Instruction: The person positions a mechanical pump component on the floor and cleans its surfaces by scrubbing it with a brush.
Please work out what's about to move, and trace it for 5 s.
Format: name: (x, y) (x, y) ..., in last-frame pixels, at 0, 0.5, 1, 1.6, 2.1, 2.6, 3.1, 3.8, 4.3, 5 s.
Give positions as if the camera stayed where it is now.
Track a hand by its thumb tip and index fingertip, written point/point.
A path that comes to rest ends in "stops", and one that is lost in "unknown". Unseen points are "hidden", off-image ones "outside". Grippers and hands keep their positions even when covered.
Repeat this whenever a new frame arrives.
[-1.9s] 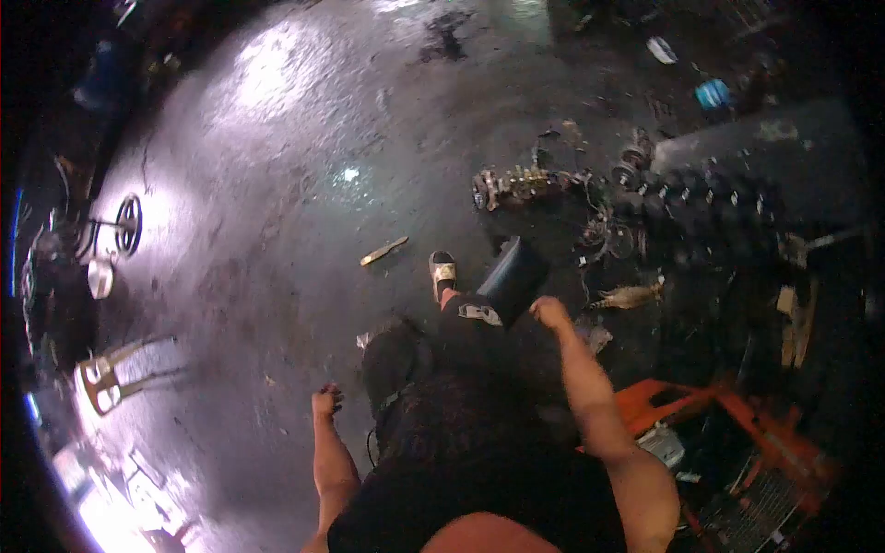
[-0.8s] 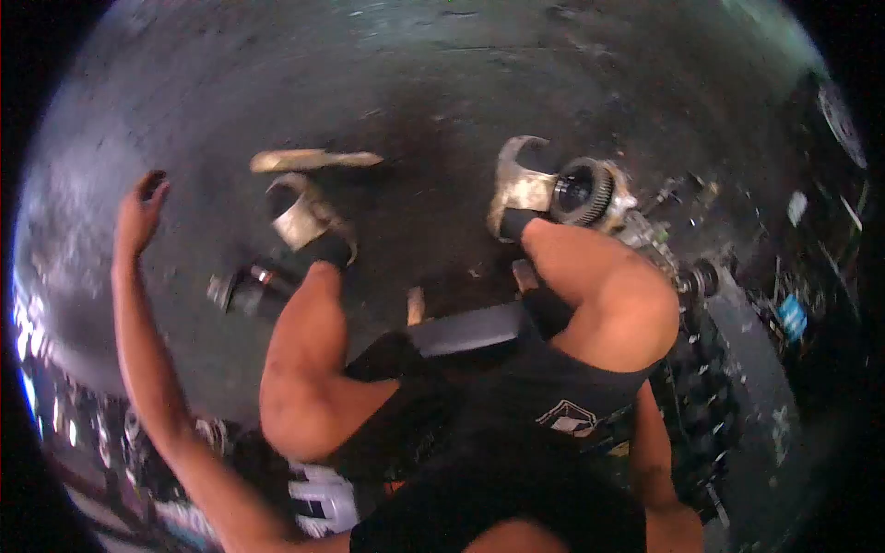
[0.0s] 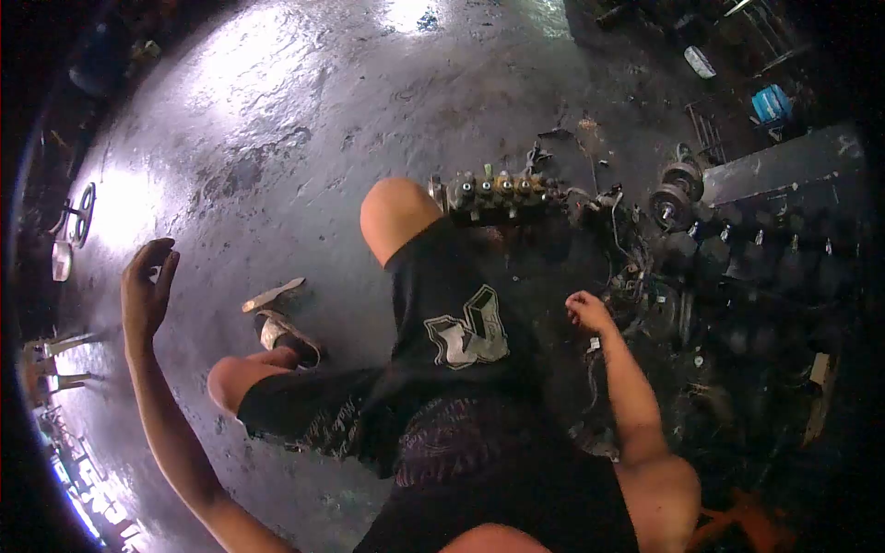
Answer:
metal injection pump with gear: (498, 195) (494, 196) (494, 207) (488, 201) (459, 193) (381, 199) (313, 216) (309, 217) (300, 221) (297, 223)
left hand: (170, 249)/(168, 238) (309, 202)/(308, 206) (419, 187)/(417, 206) (426, 200)/(417, 211) (395, 200)/(394, 213) (311, 213)/(315, 235) (241, 250)/(251, 267) (240, 252)/(249, 267) (211, 256)/(218, 264) (265, 233)/(255, 208)
right hand: (567, 298)/(568, 300) (552, 213)/(560, 193) (541, 219)/(539, 203) (551, 207)/(553, 204) (525, 204)/(526, 191) (413, 195)/(416, 186) (340, 189)/(344, 173) (326, 192)/(329, 182) (331, 202)/(331, 192) (335, 199)/(336, 186)

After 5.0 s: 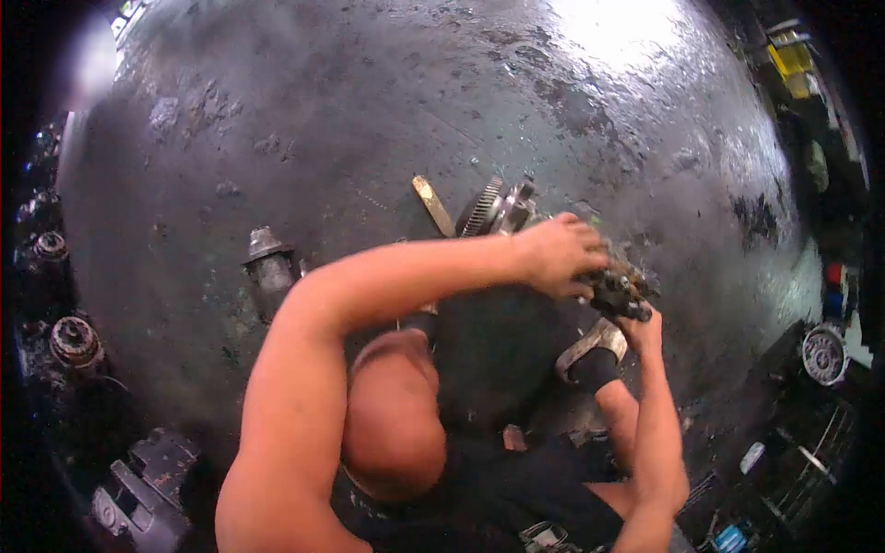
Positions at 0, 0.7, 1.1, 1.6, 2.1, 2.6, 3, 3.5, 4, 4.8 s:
metal injection pump with gear: (567, 252) (549, 243) (562, 247) (559, 231) (558, 222) (606, 233) (606, 254) (608, 254) (621, 245) (617, 241)
wooden-handled wire brush: (437, 212) (437, 212) (437, 212) (437, 212) (437, 212) (437, 212) (437, 212) hidden hidden (477, 311)
left hand: (587, 281)/(618, 255) (576, 281)/(594, 260) (567, 291)/(588, 276) (577, 282)/(585, 266) (597, 258)/(605, 238) (595, 224)/(612, 205) (586, 222)/(612, 215) (582, 210)/(602, 209) (589, 201)/(607, 197) (600, 192)/(610, 185)
right hand: (617, 312)/(626, 300) (674, 312)/(681, 297) (661, 313)/(655, 298) (624, 326)/(639, 314) (440, 285)/(457, 255) (459, 271)/(471, 252) (475, 281)/(489, 261) (455, 267)/(465, 260) (464, 268)/(469, 262) (506, 336)/(508, 343)

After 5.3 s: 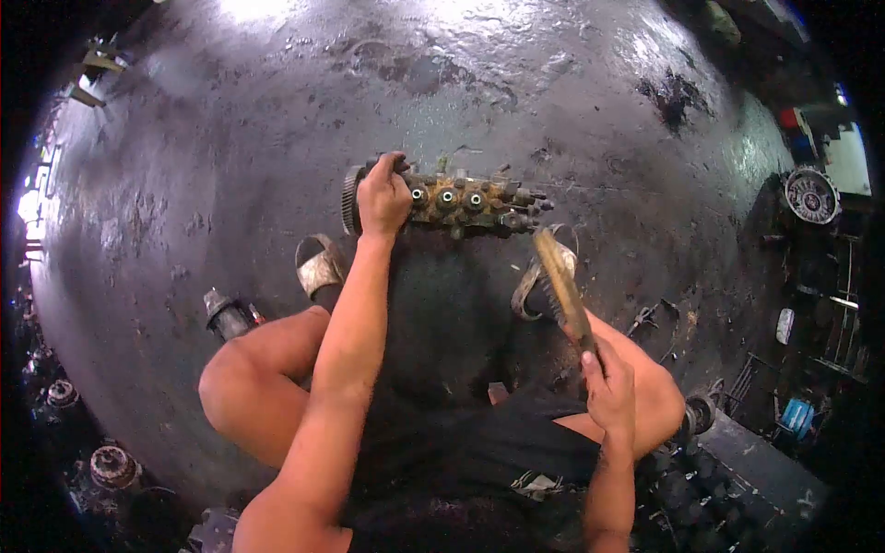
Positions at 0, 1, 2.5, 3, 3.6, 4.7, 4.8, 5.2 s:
metal injection pump with gear: (445, 202) (423, 195) (430, 201) (445, 197) (449, 199) (446, 198) stops
wooden-handled wire brush: (568, 301) (494, 257) (494, 257) (494, 257) (494, 257) (488, 261) (494, 264) (487, 289)
small black cylindrical pump fitting: (510, 218) (545, 206) (468, 316) (452, 315) (434, 313) stops
left hand: (394, 166)/(403, 148) (396, 168)/(399, 153) (399, 167)/(406, 155) stops
right hand: (583, 348)/(582, 330) (496, 198)/(526, 210) (450, 317)/(460, 304) (366, 272)/(364, 260) (429, 322)/(433, 296) (506, 256)/(504, 240) (512, 257)/(507, 243) (502, 304)/(512, 303)

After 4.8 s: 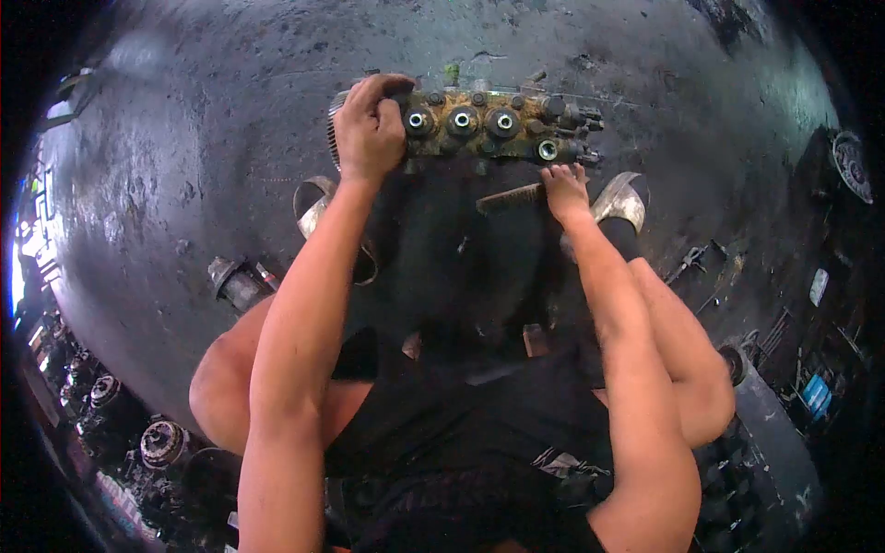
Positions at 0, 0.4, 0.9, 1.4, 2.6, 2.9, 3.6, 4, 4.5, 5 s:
metal injection pump with gear: (462, 127) (453, 131) (440, 136) (433, 137) (437, 136) (431, 140) (431, 145) stops
wooden-handled wire brush: (530, 194) (522, 232) (497, 240) (488, 282) (396, 329) stops
small black cylindrical pump fitting: (462, 249) (462, 249) (462, 249) (462, 249) (583, 207) (549, 159) (555, 141) (557, 149) (550, 152) (546, 146)
right hand: (550, 186)/(544, 167) (541, 253)/(553, 249) (513, 260)/(481, 279) (506, 284)/(493, 299) (567, 218)/(574, 188) (550, 168)/(534, 137) (545, 146)/(561, 125) (546, 155)/(566, 134) (534, 163)/(566, 140) (531, 160)/(559, 130)

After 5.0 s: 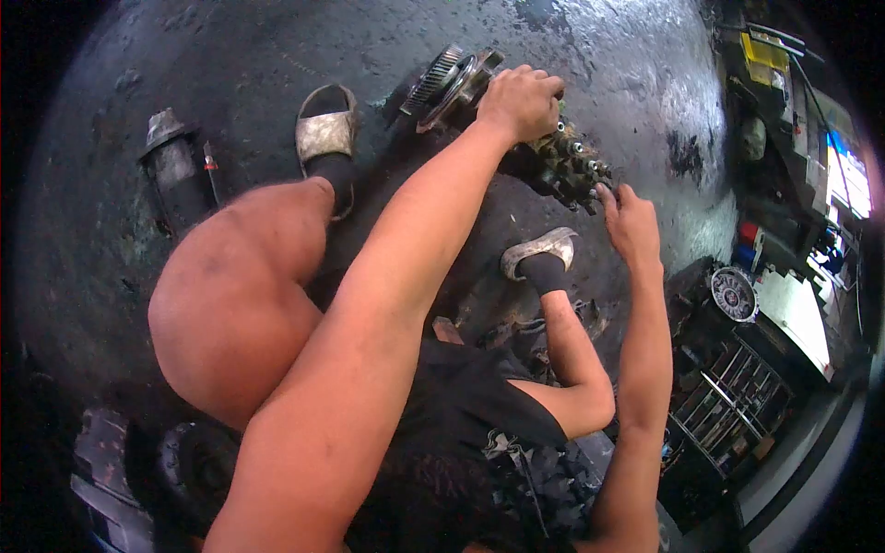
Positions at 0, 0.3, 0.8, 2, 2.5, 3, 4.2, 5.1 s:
metal injection pump with gear: (536, 147) (538, 146) (538, 146) (542, 146) (544, 140) (540, 139) (546, 129) (550, 129)
wooden-handled wire brush: (444, 270) (444, 270) (444, 270) (444, 270) (444, 270) (444, 270) (629, 228) (626, 169)
left hand: (550, 96)/(554, 89) (550, 95)/(555, 87) (550, 96)/(555, 88) (549, 95)/(557, 86) (551, 96)/(556, 88) (551, 94)/(559, 90) (551, 82)/(553, 80) (544, 74)/(551, 63)
right hand: (597, 196)/(616, 189) (600, 198)/(619, 200) (599, 197)/(619, 203) (598, 191)/(617, 192) (602, 194)/(620, 198) (528, 225)/(539, 237) (580, 255)/(551, 258) (584, 188)/(562, 208)

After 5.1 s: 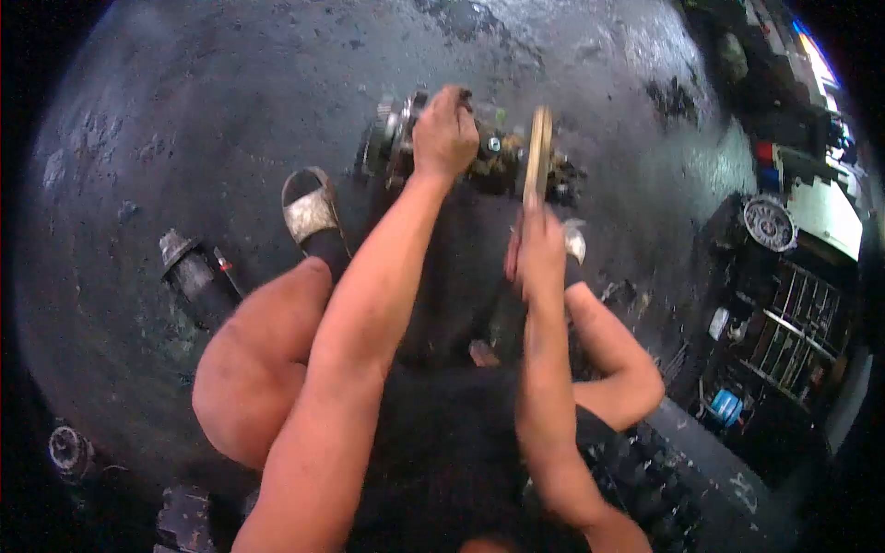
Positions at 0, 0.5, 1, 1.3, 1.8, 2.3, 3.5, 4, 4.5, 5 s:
metal injection pump with gear: (487, 149) (483, 149) (480, 154) (480, 152) (477, 152) (473, 151) (463, 153) (465, 150) (461, 151) (458, 148)
wooden-handled wire brush: (534, 180) (518, 186) (509, 160) (536, 182) (497, 186) (499, 158) (486, 119) (494, 151) (469, 181) (504, 197)
left hand: (460, 99)/(463, 84) (456, 105)/(457, 84) (453, 107)/(452, 85) (449, 105)/(450, 84) (449, 100)/(446, 86) (445, 94)/(443, 84) (405, 97)/(421, 86) (406, 95)/(422, 84) (401, 94)/(419, 84) (372, 136)/(362, 123)
right hand: (535, 197)/(521, 223) (530, 218)/(524, 234) (518, 189)/(524, 203) (554, 203)/(549, 227) (520, 207)/(499, 226) (512, 181)/(495, 200) (519, 127)/(497, 143) (523, 156)/(491, 167) (514, 179)/(487, 196) (548, 218)/(548, 224)

